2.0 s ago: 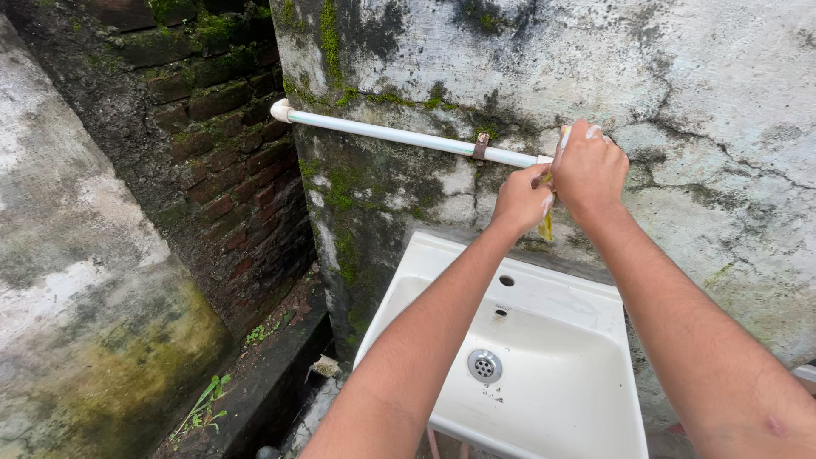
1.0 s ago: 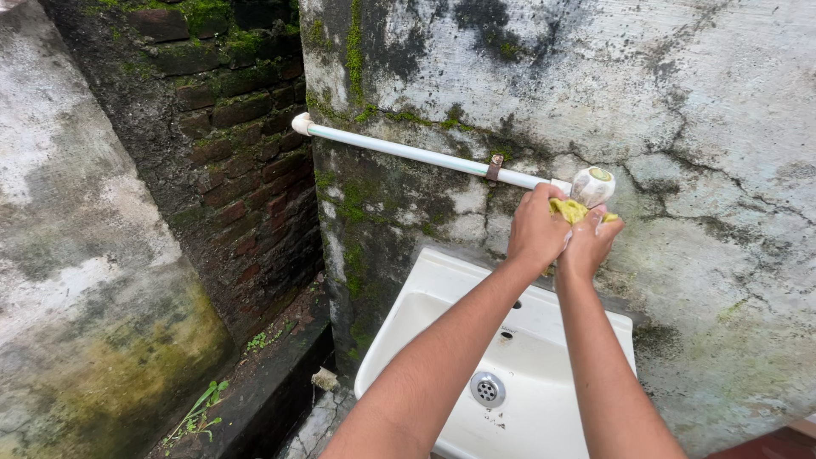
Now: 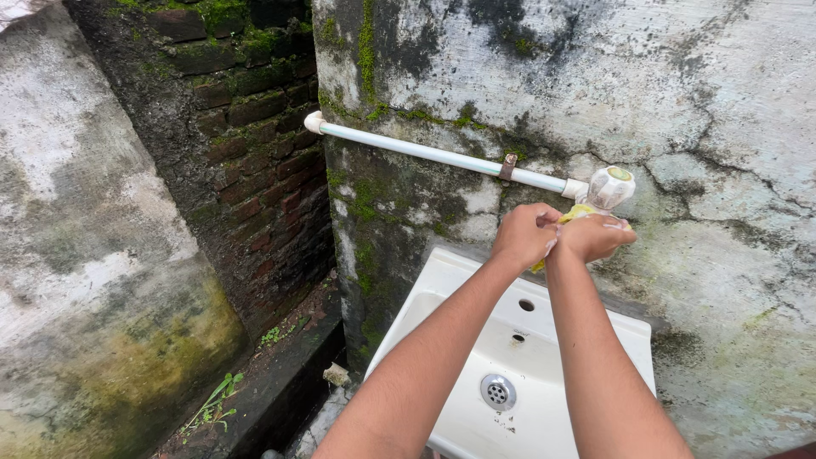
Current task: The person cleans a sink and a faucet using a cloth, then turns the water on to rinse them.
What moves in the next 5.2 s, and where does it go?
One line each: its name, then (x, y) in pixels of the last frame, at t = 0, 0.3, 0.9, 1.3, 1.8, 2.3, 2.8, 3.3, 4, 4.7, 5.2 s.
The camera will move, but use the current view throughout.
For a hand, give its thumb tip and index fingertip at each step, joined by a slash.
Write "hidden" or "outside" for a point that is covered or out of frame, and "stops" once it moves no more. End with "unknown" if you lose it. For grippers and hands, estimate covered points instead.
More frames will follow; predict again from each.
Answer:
yellow cloth: (576, 214) (592, 220) (584, 219) (591, 243) (600, 146) (610, 170) (622, 186) (615, 204) (605, 229) (606, 215) (610, 221)
left hand: (557, 230)/(559, 220) (587, 217)/(584, 211) (566, 228)/(565, 221) (583, 234)/(578, 232) (572, 225)/(573, 221) (538, 233)/(535, 221) (545, 220)/(545, 210) (568, 189)/(576, 172) (584, 188)/(596, 202) (581, 204)/(580, 190) (584, 202)/(595, 201)
right hand: (615, 223)/(611, 222) (581, 207)/(573, 201) (607, 222)/(595, 219) (606, 225)/(593, 221) (608, 155)/(611, 157) (566, 219)/(565, 196) (576, 231)/(572, 214) (592, 207)/(594, 201) (613, 193)/(594, 167) (623, 185)/(601, 165) (627, 170)/(598, 169)

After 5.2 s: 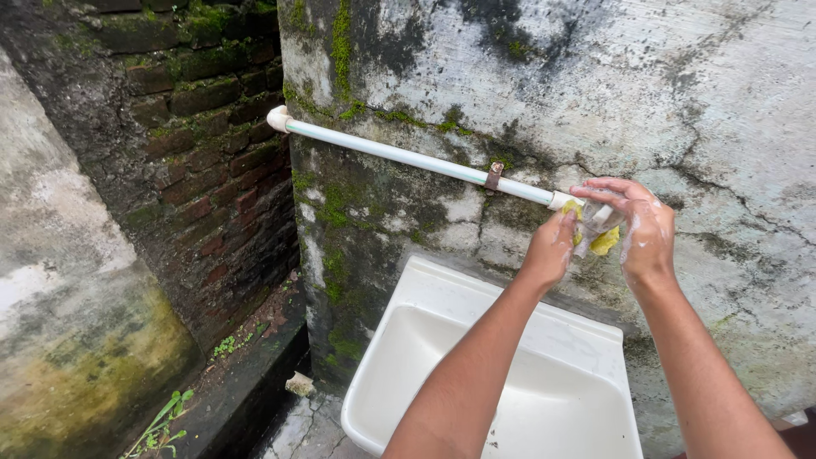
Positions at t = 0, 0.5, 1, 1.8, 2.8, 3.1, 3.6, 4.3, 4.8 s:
yellow cloth: (602, 238) (611, 172) (671, 202) hidden hidden hidden (587, 242) (584, 242) (579, 233)
left hand: (571, 216)/(581, 214) (590, 158)/(597, 146) (663, 199)/(661, 185) (616, 211)/(611, 182) (616, 210)/(614, 181) (615, 214)/(615, 185) (609, 214)/(611, 185) (565, 205)/(575, 204) (560, 202)/(555, 200)
right hand: (628, 191)/(594, 186) (648, 210)/(674, 144) (669, 218)/(656, 204) (576, 203)/(561, 206) (569, 206)/(557, 232) (567, 205)/(554, 223) (589, 193)/(561, 189) (567, 204)/(549, 222) (572, 191)/(553, 191)

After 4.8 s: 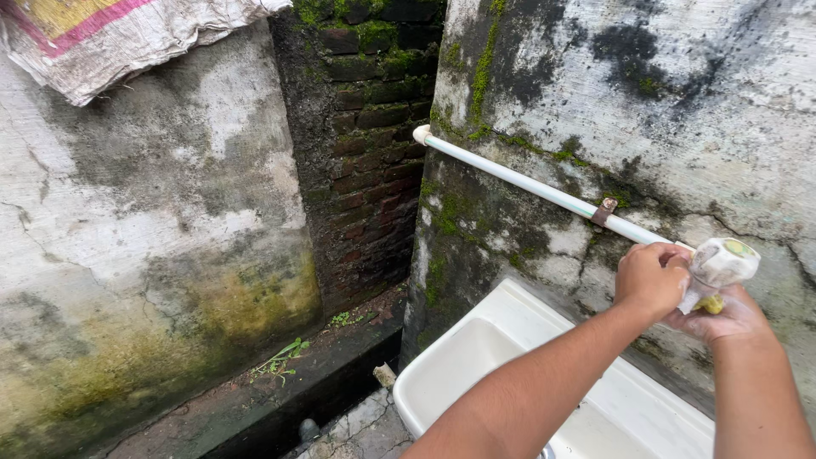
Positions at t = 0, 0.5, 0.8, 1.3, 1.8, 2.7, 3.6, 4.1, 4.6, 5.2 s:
yellow cloth: (709, 303) (715, 309) (697, 289) (704, 288) (691, 278) (701, 286) (710, 324) (726, 324) (698, 238) (676, 240)
left hand: (685, 259)/(681, 257) (681, 254)/(682, 274) (682, 270)/(658, 279) (694, 278)/(688, 288) (683, 270)/(674, 270) (690, 298)/(690, 290) (683, 291)/(678, 294) (696, 301)/(710, 300) (664, 276)/(678, 267) (651, 272)/(666, 274)
right hand: (712, 256)/(687, 251) (696, 271)/(693, 290) (691, 251)/(668, 256) (725, 283)/(707, 280) (741, 292)/(744, 270) (745, 288)/(737, 264) (741, 326)/(741, 315) (741, 324)/(754, 317) (710, 235)/(727, 231) (689, 261)/(703, 253)

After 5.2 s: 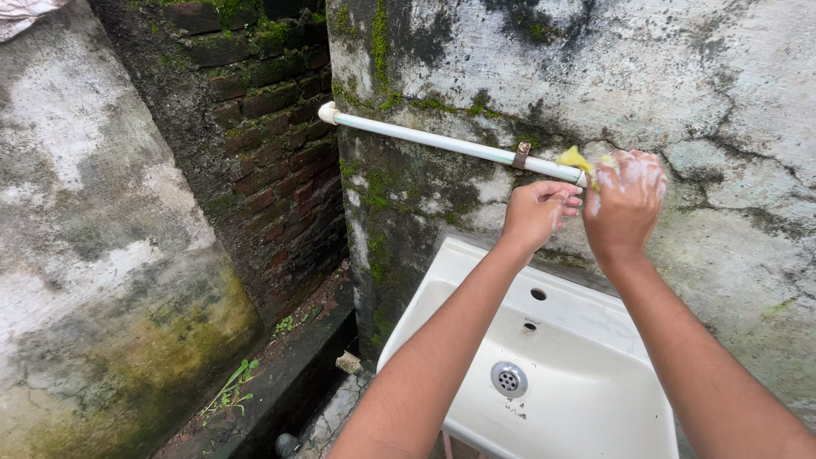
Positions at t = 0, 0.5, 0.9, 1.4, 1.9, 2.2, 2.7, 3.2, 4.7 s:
yellow cloth: (580, 161) (543, 160) (541, 179) (542, 182) (547, 189) (554, 206) (567, 237) (639, 215) (615, 326)
left hand: (565, 194)/(576, 194) (529, 177)/(525, 161) (490, 208)/(490, 187) (490, 217)/(491, 202) (492, 218)/(495, 202) (492, 227)/(499, 209) (521, 213)/(525, 200) (635, 186)/(627, 144) (642, 192)/(636, 164)
right hand: (593, 177)/(602, 167) (540, 168)/(562, 162) (557, 180)/(557, 163) (556, 178)/(552, 170) (575, 176)/(573, 178) (564, 200)/(572, 197) (598, 235)/(577, 221) (612, 204)/(616, 191) (604, 334)/(622, 324)

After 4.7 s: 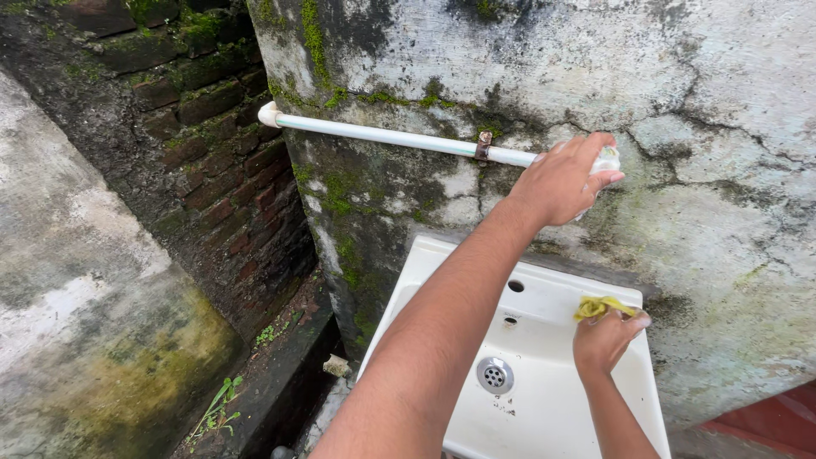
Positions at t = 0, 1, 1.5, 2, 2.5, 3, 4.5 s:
yellow cloth: (602, 307) (524, 293) (590, 304) (615, 326) (528, 402) hidden hidden
left hand: (618, 174)/(609, 143) (552, 328)/(560, 285) (573, 343)/(572, 310) (600, 371)/(603, 329) (491, 368)/(510, 347) (336, 364)/(336, 345) (344, 326)/(339, 314)
right hand: (591, 317)/(608, 305) (541, 323)/(551, 304) (575, 325)/(593, 304) (618, 346)/(615, 320) (551, 414)/(523, 379) (359, 396)/(353, 374) (358, 350)/(354, 337)

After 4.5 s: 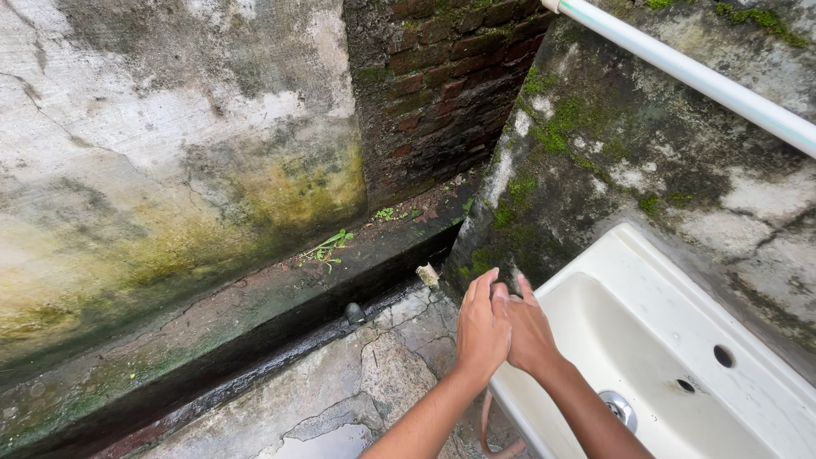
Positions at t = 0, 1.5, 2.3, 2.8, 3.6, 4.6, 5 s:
yellow cloth: hidden (576, 263) (543, 301) (531, 316) (511, 341) outside outside
left hand: (497, 292)/(493, 274) (625, 260)/(618, 251) (544, 313)/(533, 314) (504, 348)/(491, 329) (500, 362)/(494, 344) (566, 401)/(563, 398) (584, 403)/(579, 385)
right hand: (489, 320)/(488, 302) (643, 408)/(667, 389) (555, 313)/(546, 299) (512, 334)/(497, 318) (545, 393)/(544, 362) (546, 427)/(539, 409) (564, 458)/(565, 436)

